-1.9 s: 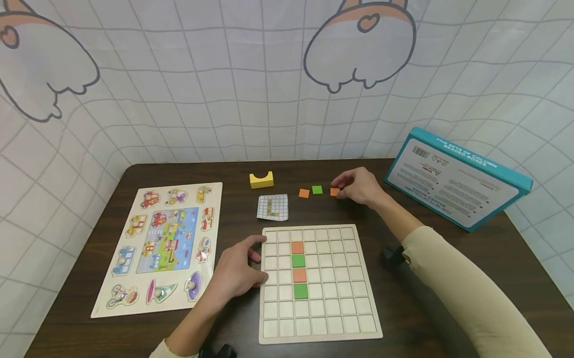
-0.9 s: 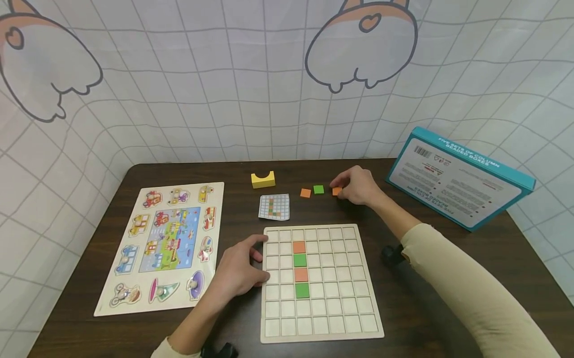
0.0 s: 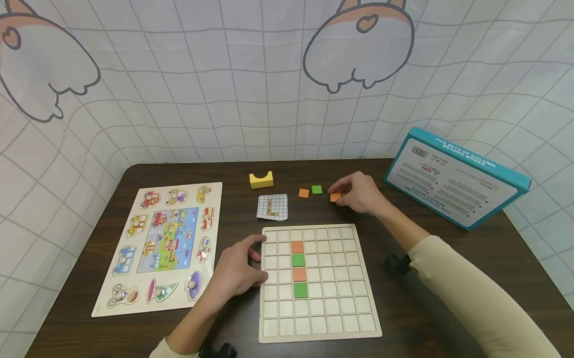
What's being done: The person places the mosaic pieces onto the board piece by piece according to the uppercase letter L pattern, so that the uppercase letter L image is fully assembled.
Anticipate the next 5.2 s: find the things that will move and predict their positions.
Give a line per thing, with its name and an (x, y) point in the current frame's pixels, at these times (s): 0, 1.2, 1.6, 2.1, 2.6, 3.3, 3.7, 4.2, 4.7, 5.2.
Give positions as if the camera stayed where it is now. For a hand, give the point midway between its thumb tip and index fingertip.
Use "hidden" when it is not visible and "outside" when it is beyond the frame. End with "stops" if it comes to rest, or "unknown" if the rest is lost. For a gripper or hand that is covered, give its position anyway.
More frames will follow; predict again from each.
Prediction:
orange square mosaic tile: (335, 197) (326, 218) (322, 227) (318, 243) (312, 258) (308, 277) (303, 290) (302, 303) stops
right hand: (331, 196) (324, 218) (319, 228) (315, 242) (309, 256) (305, 276) (300, 288) (298, 300) stops

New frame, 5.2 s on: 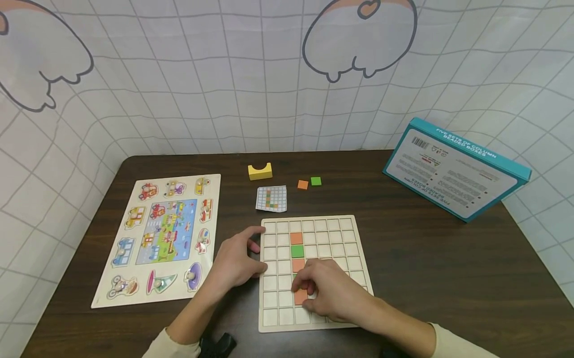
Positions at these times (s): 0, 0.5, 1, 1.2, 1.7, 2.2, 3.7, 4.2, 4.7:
right hand: (298, 294) (299, 287) (308, 259) (311, 246) (316, 217) (317, 190) (314, 183) (316, 184) (315, 191)

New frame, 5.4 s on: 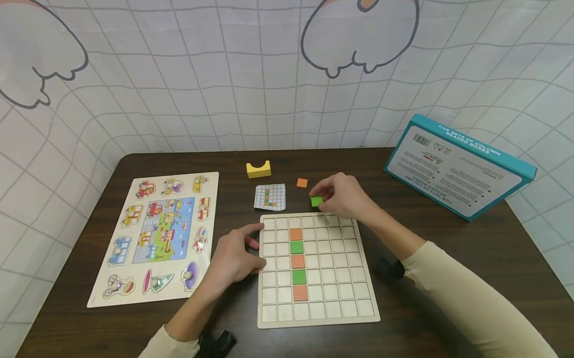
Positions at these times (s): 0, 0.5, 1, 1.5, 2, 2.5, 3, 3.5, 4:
green square mosaic tile: (317, 201) (316, 216) (314, 236) (314, 258) (315, 274) (316, 288) stops
right hand: (315, 201) (314, 216) (313, 235) (313, 257) (313, 274) (313, 287) stops

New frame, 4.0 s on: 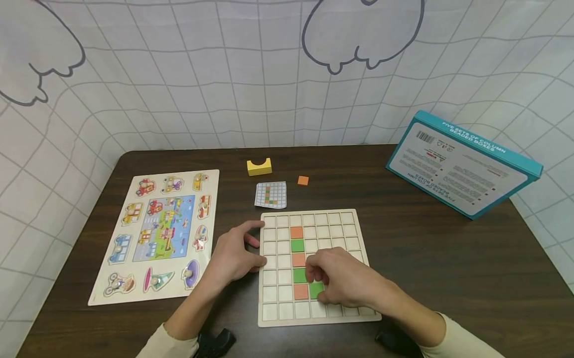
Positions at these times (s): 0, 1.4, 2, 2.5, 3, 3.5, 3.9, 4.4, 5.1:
right hand: (315, 286) (311, 202) (304, 186) (300, 181) (300, 182) (300, 183) (302, 183) (305, 183) (309, 187)

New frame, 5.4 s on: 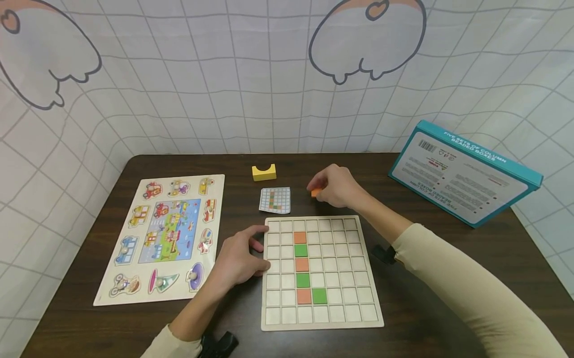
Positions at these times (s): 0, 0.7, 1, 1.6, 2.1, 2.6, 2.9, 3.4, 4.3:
orange square mosaic tile: (317, 193) (320, 198) (321, 201) (323, 214) (327, 236) (333, 262) (334, 274) (335, 288) (336, 295)
right hand: (313, 193) (318, 199) (319, 202) (320, 215) (324, 236) (333, 260) (332, 271) (332, 286) (332, 291)

